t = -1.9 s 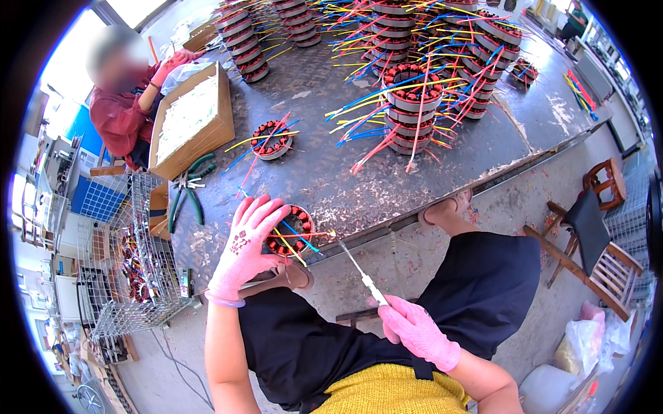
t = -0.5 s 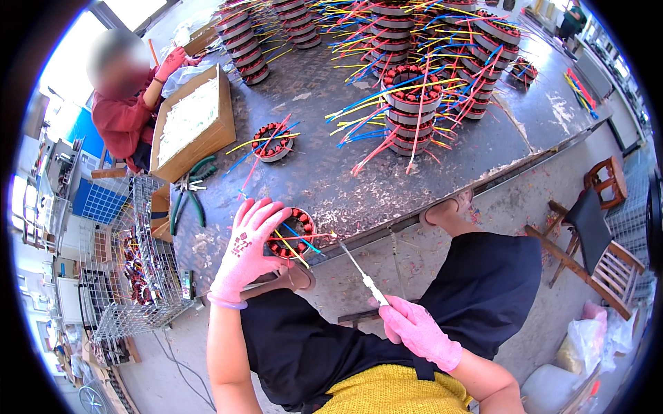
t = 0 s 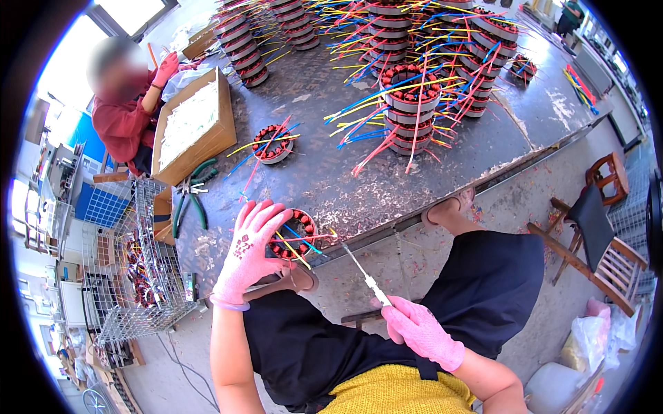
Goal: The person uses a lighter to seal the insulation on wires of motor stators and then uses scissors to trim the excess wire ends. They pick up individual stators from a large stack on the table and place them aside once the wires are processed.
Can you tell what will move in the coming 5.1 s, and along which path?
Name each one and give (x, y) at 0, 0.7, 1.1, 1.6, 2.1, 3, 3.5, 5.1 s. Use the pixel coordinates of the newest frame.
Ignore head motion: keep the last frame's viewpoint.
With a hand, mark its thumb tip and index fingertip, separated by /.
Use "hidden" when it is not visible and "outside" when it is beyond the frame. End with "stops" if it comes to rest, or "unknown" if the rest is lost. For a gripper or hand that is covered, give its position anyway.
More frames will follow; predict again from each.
slim gas torch with hose: (376, 290) (376, 289) (378, 289) (379, 289) (405, 282) (494, 256) (509, 238) (502, 239)
motor stator with coloured wires: (289, 235) (290, 236) (292, 236) (290, 237) (288, 236) (277, 229) (252, 252) (257, 257)
left hand: (291, 266)/(291, 212) (291, 267)/(290, 211) (293, 268)/(292, 211) (290, 265)/(287, 214) (289, 265)/(276, 217) (307, 247)/(274, 201) (306, 269)/(249, 223) (270, 300)/(287, 213)
right hand: (386, 310)/(373, 306) (385, 309)/(372, 304) (388, 309)/(375, 305) (385, 307)/(379, 311) (411, 303)/(392, 301) (498, 281)/(479, 269) (514, 257)/(494, 248) (510, 256)/(490, 247)

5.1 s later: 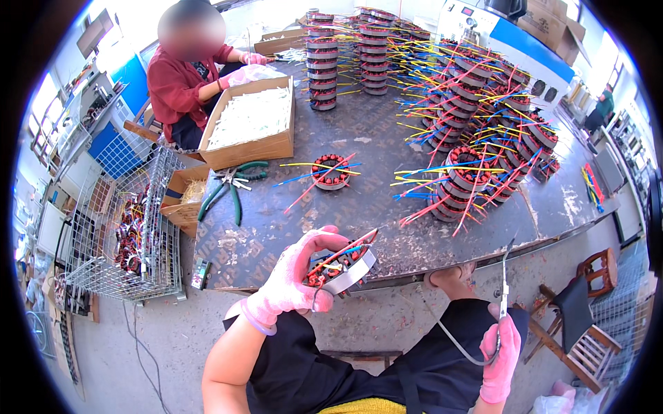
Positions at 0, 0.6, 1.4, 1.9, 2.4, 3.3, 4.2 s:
slim gas torch with hose: (503, 303) (506, 302) (503, 300) (510, 301) (507, 301) (519, 314) (519, 318)
motor stator with coloured wires: (339, 268) (336, 263) (314, 178) (325, 165) (323, 165) (335, 165) (335, 165)
left hand: (327, 310)/(343, 239) (287, 261)/(332, 239) (323, 203)/(304, 160) (328, 183)/(311, 149) (328, 186)/(311, 145) (544, 401)/(566, 378) (543, 410)/outside
right hand: (507, 317)/(491, 309) (510, 316)/(493, 308) (507, 314)/(490, 307) (512, 316)/(496, 309) (510, 317)/(494, 309) (524, 330)/(504, 319) (522, 334)/(505, 321)

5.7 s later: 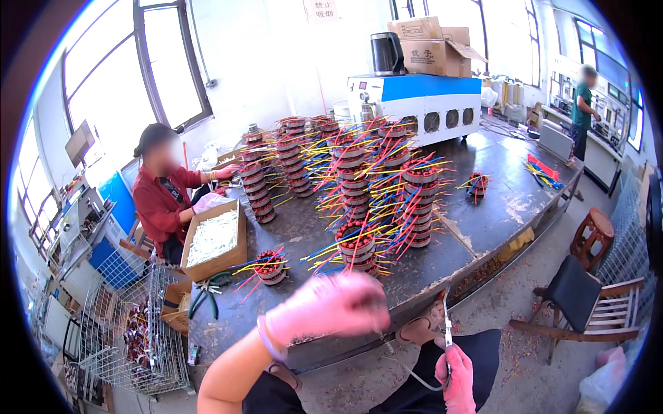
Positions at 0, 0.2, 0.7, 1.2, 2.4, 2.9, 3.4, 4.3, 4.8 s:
slim gas torch with hose: (449, 333) (441, 337) (445, 338) (391, 360) (352, 371) (345, 381) stops
motor stator with coloured wires: (355, 237) (355, 237) (339, 234) (273, 325) (281, 326) stops
left hand: (377, 326)/(375, 300) (360, 258)/(338, 212) (344, 255)/(329, 213) (283, 342)/(272, 305) (304, 336)/(278, 302) (287, 347)/(276, 308) (285, 348)/(278, 308) unknown
right hand: (451, 347)/(436, 343) (444, 351)/(429, 348) (445, 351)/(429, 344) (394, 373)/(381, 368) (356, 383)/(351, 381) (351, 393)/(344, 394) (346, 394)/(340, 394) stops

